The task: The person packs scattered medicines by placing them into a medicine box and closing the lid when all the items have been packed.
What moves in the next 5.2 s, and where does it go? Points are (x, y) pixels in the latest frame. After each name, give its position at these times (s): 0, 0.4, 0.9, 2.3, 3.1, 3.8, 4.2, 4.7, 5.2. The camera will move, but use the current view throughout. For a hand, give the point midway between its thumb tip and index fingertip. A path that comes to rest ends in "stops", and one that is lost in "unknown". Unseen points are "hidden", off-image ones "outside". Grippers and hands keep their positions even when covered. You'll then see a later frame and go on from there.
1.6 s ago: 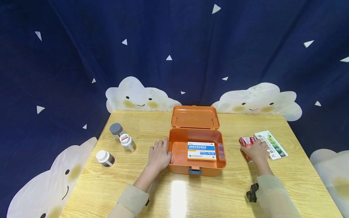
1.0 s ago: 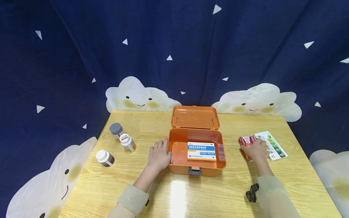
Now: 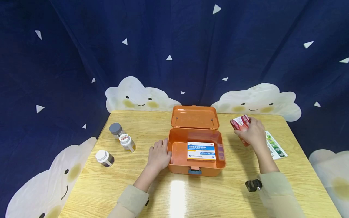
red medicine carton: (244, 129) (234, 126) (219, 125) (200, 144) (202, 149) stops
right hand: (245, 125) (235, 121) (218, 124) (197, 143) (199, 148) (198, 149) (197, 149) (196, 148) (199, 138)

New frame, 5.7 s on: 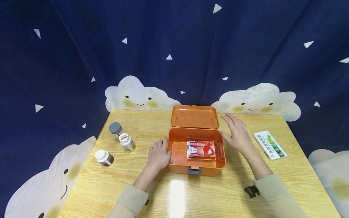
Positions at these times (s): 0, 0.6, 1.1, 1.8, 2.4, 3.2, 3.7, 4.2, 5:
white and green medicine carton: (270, 145) (270, 145) (270, 145) (270, 145) (270, 145) (269, 145) (269, 146) (266, 144) (257, 133)
right hand: (222, 124) (250, 124) (264, 132) (271, 143) (269, 145) (269, 145) (269, 146) (267, 144) (258, 134)

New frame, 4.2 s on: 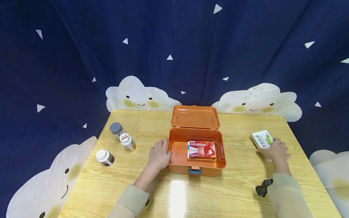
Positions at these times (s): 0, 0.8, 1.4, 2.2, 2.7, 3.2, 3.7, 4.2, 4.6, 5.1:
white and green medicine carton: (267, 144) (257, 134) (245, 127) (223, 124) (208, 128) (203, 134) (201, 140) (201, 144) (202, 146) (203, 147)
right hand: (268, 145) (258, 134) (248, 128) (226, 125) (212, 130) (205, 135) (203, 141) (201, 145) stops

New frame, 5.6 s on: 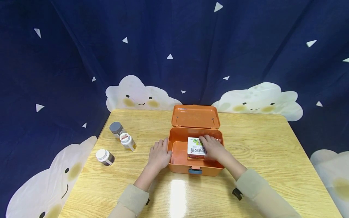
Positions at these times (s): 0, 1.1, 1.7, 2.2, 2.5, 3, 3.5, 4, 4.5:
right hand: (203, 147) (201, 143) (218, 134) (223, 142) (223, 145) stops

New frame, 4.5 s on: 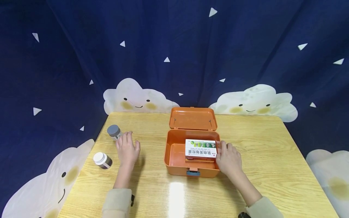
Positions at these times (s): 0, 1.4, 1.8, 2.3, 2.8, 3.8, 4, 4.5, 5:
white pill bottle with printed cap: hidden (126, 144) (126, 144) (133, 140) (142, 132) (170, 128) (174, 130) (178, 137) (179, 141)
left hand: (136, 137) (126, 137) (127, 138) (134, 133) (143, 126) (170, 122) (175, 124) (181, 131) (183, 136)

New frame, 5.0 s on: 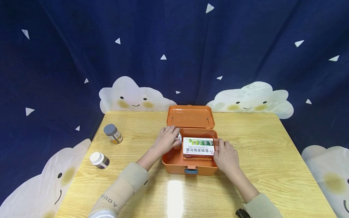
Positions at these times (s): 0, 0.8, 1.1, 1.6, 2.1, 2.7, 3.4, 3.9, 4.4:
left hand: (181, 134) (181, 137) (181, 137) (181, 137) (179, 132) (161, 123) (132, 119) (119, 124) (113, 127)

